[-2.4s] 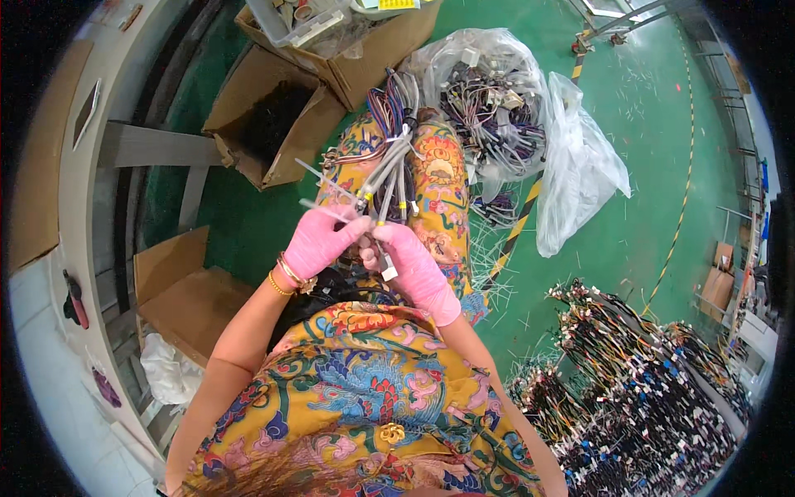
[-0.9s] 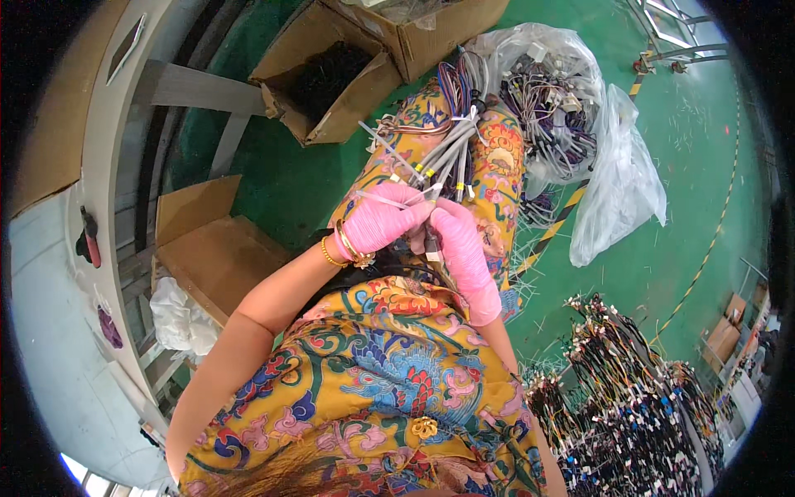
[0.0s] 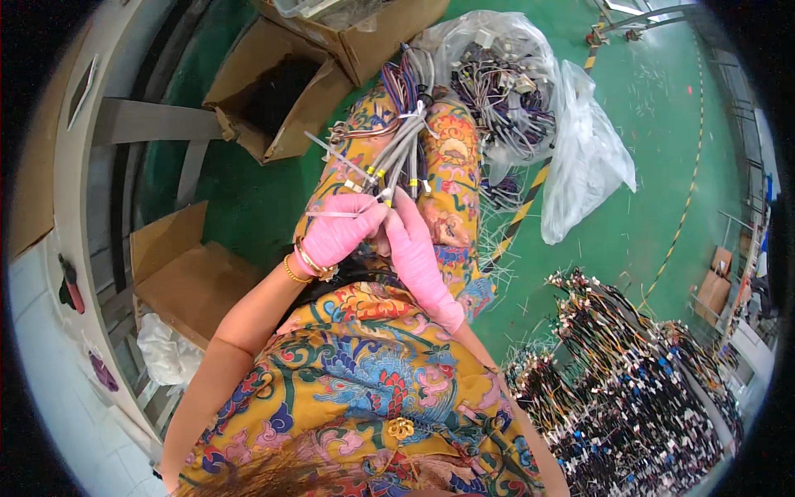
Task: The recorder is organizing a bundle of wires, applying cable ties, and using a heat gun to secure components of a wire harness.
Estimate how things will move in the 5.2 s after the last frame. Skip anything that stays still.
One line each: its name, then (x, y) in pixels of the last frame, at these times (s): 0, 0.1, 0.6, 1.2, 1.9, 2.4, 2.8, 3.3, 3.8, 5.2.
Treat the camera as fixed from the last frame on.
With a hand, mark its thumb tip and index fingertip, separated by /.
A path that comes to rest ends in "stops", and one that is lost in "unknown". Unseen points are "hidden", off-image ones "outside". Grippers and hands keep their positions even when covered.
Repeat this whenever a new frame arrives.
multicolored wire harness bundle: (406, 128) (409, 129) (409, 125) (411, 127) (389, 136) (391, 132) (393, 131) (399, 125) (414, 125) (414, 124)
white cable tie: (378, 200) (380, 202) (372, 190) (388, 199) hidden hidden hidden (368, 217) stops
white cable tie: (335, 214) (337, 216) (335, 208) (338, 207) (273, 134) (342, 151) (351, 164) (336, 147) (357, 148) (427, 179)
left hand: (383, 209)/(383, 227) (386, 212)/(384, 227) (384, 205)/(379, 224) (389, 201)/(379, 223) (285, 131)/(315, 144) (305, 129)/(346, 127) (339, 149)/(348, 142) (312, 134)/(324, 128) (323, 119)/(348, 128) (398, 146)/(406, 173)
right hand: (386, 213)/(382, 196) (392, 213)/(399, 188) (388, 215)/(393, 199) (385, 212)/(390, 209) (372, 213)/(370, 196) (398, 200)/(396, 206) (414, 201)/(411, 219) (486, 171)/(474, 179) (436, 193)/(436, 185) (446, 183)/(443, 176)

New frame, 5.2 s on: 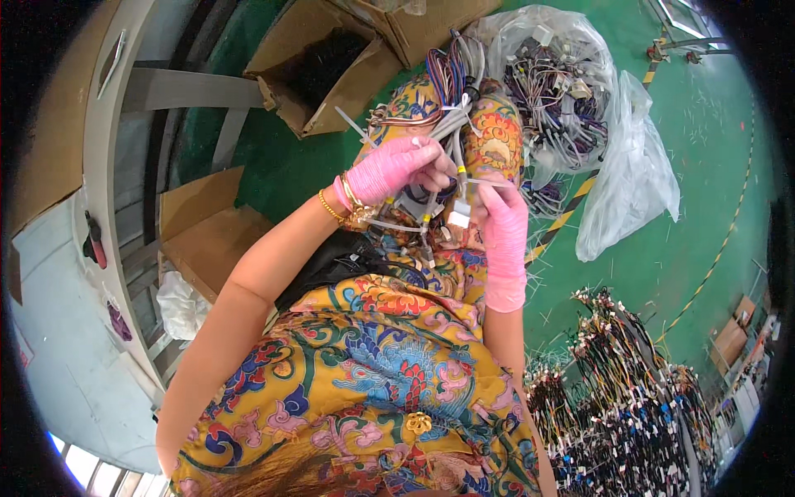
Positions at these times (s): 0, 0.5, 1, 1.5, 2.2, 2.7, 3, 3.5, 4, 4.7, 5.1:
white cable tie: (462, 179) (441, 159) (446, 160) (443, 156) (428, 164) (416, 161) (408, 159) (407, 166) (406, 166) (417, 161) (421, 159)
left hand: (434, 142)/(440, 171) (438, 149)/(450, 146) (439, 164)/(456, 143) (436, 173)/(441, 161) (423, 143)/(413, 156) (395, 125)/(384, 144) (384, 128)/(375, 146) (380, 135)/(368, 153) (385, 136)/(376, 155) (405, 128)/(395, 145) (410, 122)/(396, 140)
right hand: (482, 186)/(480, 177) (474, 168)/(468, 168) (459, 165)/(454, 171) (445, 161)/(447, 155) (433, 184)/(440, 176) (434, 189)/(439, 181) (440, 188)/(436, 181) (449, 178)/(432, 171) (436, 182)/(422, 174) (435, 184)/(434, 167) (434, 188)/(423, 186)

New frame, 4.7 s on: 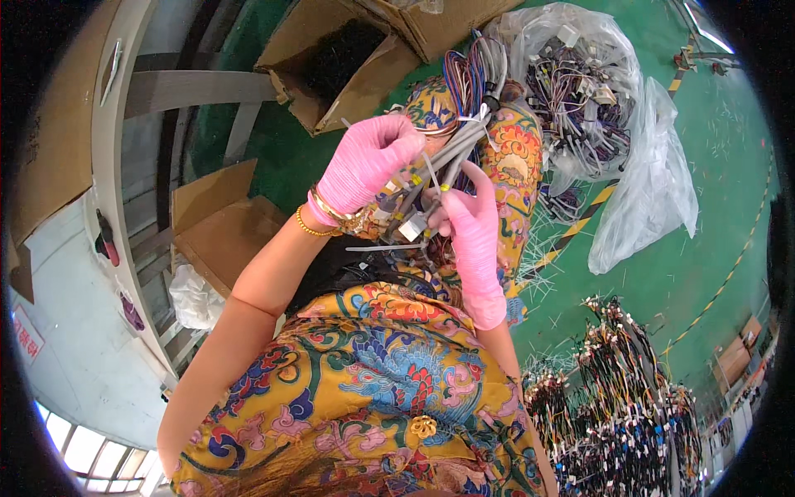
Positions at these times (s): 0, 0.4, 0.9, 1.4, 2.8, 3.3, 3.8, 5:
white cable tie: (432, 171) (436, 170) (435, 169) (441, 171) (451, 160) (427, 153) (463, 158) (534, 192)
left hand: (420, 141)/(409, 157) (425, 134)/(410, 152) (422, 134)/(411, 151) (427, 142)/(414, 157) (437, 194)/(426, 189) (455, 187)/(444, 199) (461, 184)/(449, 186) (495, 220)/(492, 209)
right hand: (449, 195)/(449, 175) (448, 199)/(437, 196) (441, 200)/(436, 194) (447, 200)/(450, 192) (451, 201)/(453, 195) (444, 200)/(453, 200) (461, 190)/(464, 190) (518, 209)/(514, 202)

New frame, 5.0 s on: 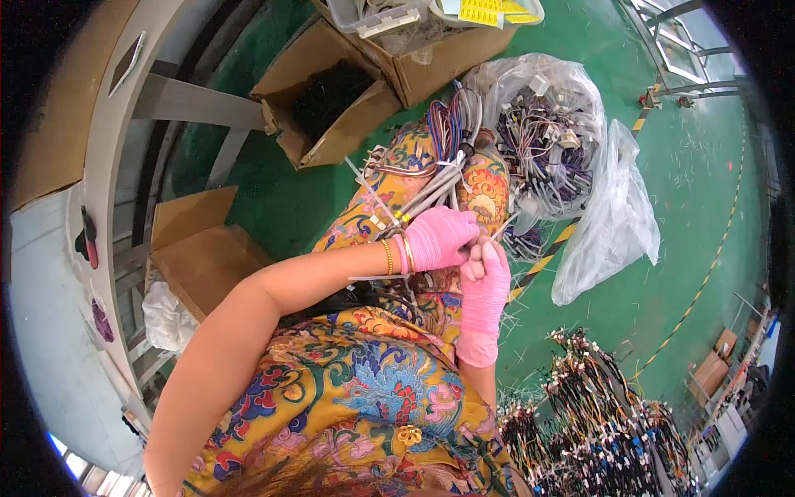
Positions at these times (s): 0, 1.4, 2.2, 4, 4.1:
pair of white cable ties: hidden hidden outside (331, 201) (329, 201)
left hand: (466, 254)/(464, 244) outside outside (323, 176)/(340, 171) (323, 177)/(339, 172)
right hand: (488, 243)/(484, 237) (519, 225)/(501, 217) (516, 210)/(499, 201) (401, 239)/(399, 222) (401, 239)/(399, 223)

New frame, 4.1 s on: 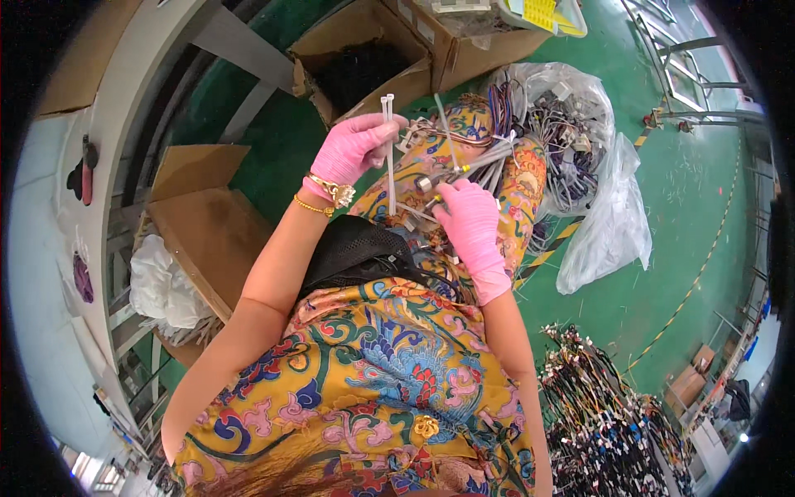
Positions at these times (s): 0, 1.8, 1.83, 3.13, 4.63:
multicolored wire harness bundle: (491, 152) (489, 155) (489, 154) (517, 101) (133, 56)
pair of white cable ties: (390, 152) (391, 163) (391, 161) (257, 211) (255, 345)
left hand: (392, 124)/(403, 126) (374, 136)/(380, 143) (373, 137)/(379, 142) (226, 209)/(237, 204) (225, 340)/(227, 331)
right hand: (443, 206)/(443, 190) (450, 210)/(453, 204) (446, 213)/(448, 207) (505, 128)/(531, 72) (239, 26)/(237, 40)

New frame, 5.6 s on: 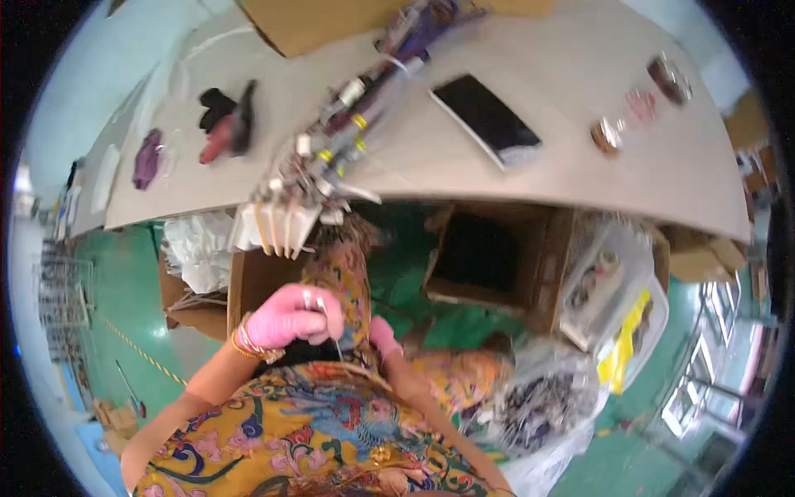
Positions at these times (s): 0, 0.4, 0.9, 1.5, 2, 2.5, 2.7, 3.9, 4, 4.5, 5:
multicolored wire harness bundle: (366, 93) (366, 93) (366, 93) (366, 93) (404, 96) (418, 102) (418, 102) (363, 113) (372, 110) (289, 120) (289, 120)
pair of white cable ties: (329, 326) (315, 345) (289, 297) (268, 160) (334, 168) (291, 134) (249, 125) (270, 202) (236, 207) (260, 197) (232, 183)
black smartphone: (486, 119) (486, 119) (486, 119) (486, 119) (486, 119) (517, 107) (540, 96) (527, 102) stops
black handheld tool: (244, 119) (244, 119) (244, 119) (244, 119) (244, 119) (248, 104) (234, 97) (216, 113) stops
left hand: (324, 327)/(325, 338) (307, 337)/(313, 341) (235, 310)/(255, 309) (232, 124)/(250, 145) (329, 160)/(337, 142) (265, 138)/(269, 123) (230, 128)/(233, 114) (275, 180)/(289, 190) (235, 172)/(264, 181) (223, 163)/(276, 167) (215, 183)/(234, 173)
right hand: (358, 326)/(365, 330) (380, 310)/(390, 313) (373, 306)/(366, 299) (402, 121)/(428, 108) (420, 96)/(440, 75) (519, 140)/(549, 107) (543, 124)/(576, 105) (378, 211)/(377, 165) (385, 207)/(393, 170) (304, 245)/(304, 221) (327, 181)/(338, 159)

